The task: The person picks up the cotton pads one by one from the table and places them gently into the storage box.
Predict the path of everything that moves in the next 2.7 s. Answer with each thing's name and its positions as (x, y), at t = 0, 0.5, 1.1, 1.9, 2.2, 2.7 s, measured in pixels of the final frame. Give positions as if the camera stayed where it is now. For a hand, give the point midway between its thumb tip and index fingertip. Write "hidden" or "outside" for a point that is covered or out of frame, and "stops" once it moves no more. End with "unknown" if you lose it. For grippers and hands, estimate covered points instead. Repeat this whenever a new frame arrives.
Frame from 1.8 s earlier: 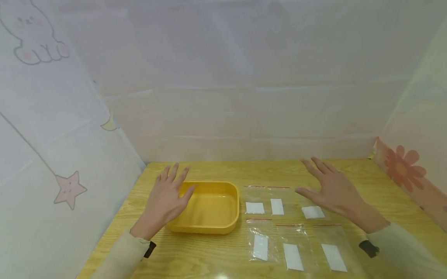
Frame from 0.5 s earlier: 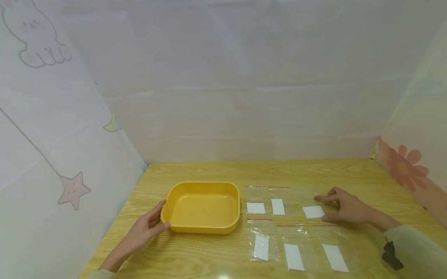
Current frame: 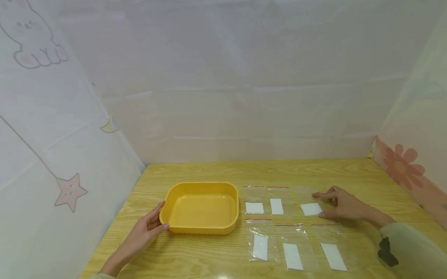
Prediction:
white cotton pad in clear zip bag: (310, 205) (310, 203) (310, 202) (308, 196) (295, 187) (263, 180)
right hand: (322, 205) (322, 206) (321, 202) (319, 195) (306, 185) (273, 178)

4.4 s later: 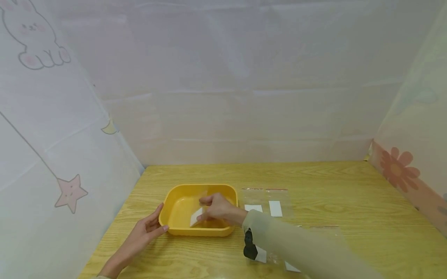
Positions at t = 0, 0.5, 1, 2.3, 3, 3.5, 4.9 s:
white cotton pad in clear zip bag: (278, 205) (278, 205) (278, 205) (278, 204) (277, 204) (277, 205) (267, 190)
right hand: (202, 212) (204, 214) (209, 215) (289, 207) (289, 207) (288, 206) (275, 188)

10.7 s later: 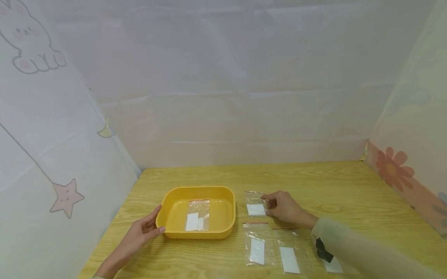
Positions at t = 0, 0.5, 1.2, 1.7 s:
white cotton pad in clear zip bag: (256, 205) (257, 201) (256, 196) (242, 189)
right hand: (268, 207) (267, 199) (264, 194) (250, 186)

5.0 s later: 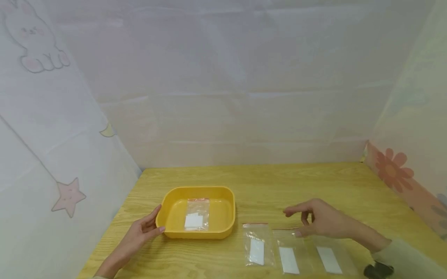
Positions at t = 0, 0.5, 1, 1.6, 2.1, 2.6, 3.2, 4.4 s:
white cotton pad in clear zip bag: (328, 255) (328, 253) (325, 249) (315, 229) (315, 230) (316, 230) (316, 228) (298, 208)
right hand: (293, 223) (342, 256) (336, 252) (327, 232) (328, 231) (330, 234) (326, 229) (308, 206)

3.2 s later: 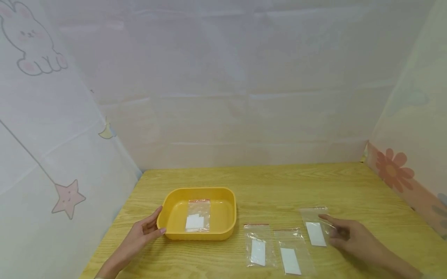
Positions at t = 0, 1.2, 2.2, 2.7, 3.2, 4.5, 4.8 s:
white cotton pad in clear zip bag: (317, 229) (299, 208) (235, 194) (208, 205) (199, 212) (197, 217) (198, 217)
right hand: (328, 230) (309, 207) (242, 193) (212, 204) (203, 211) (203, 218) (210, 214)

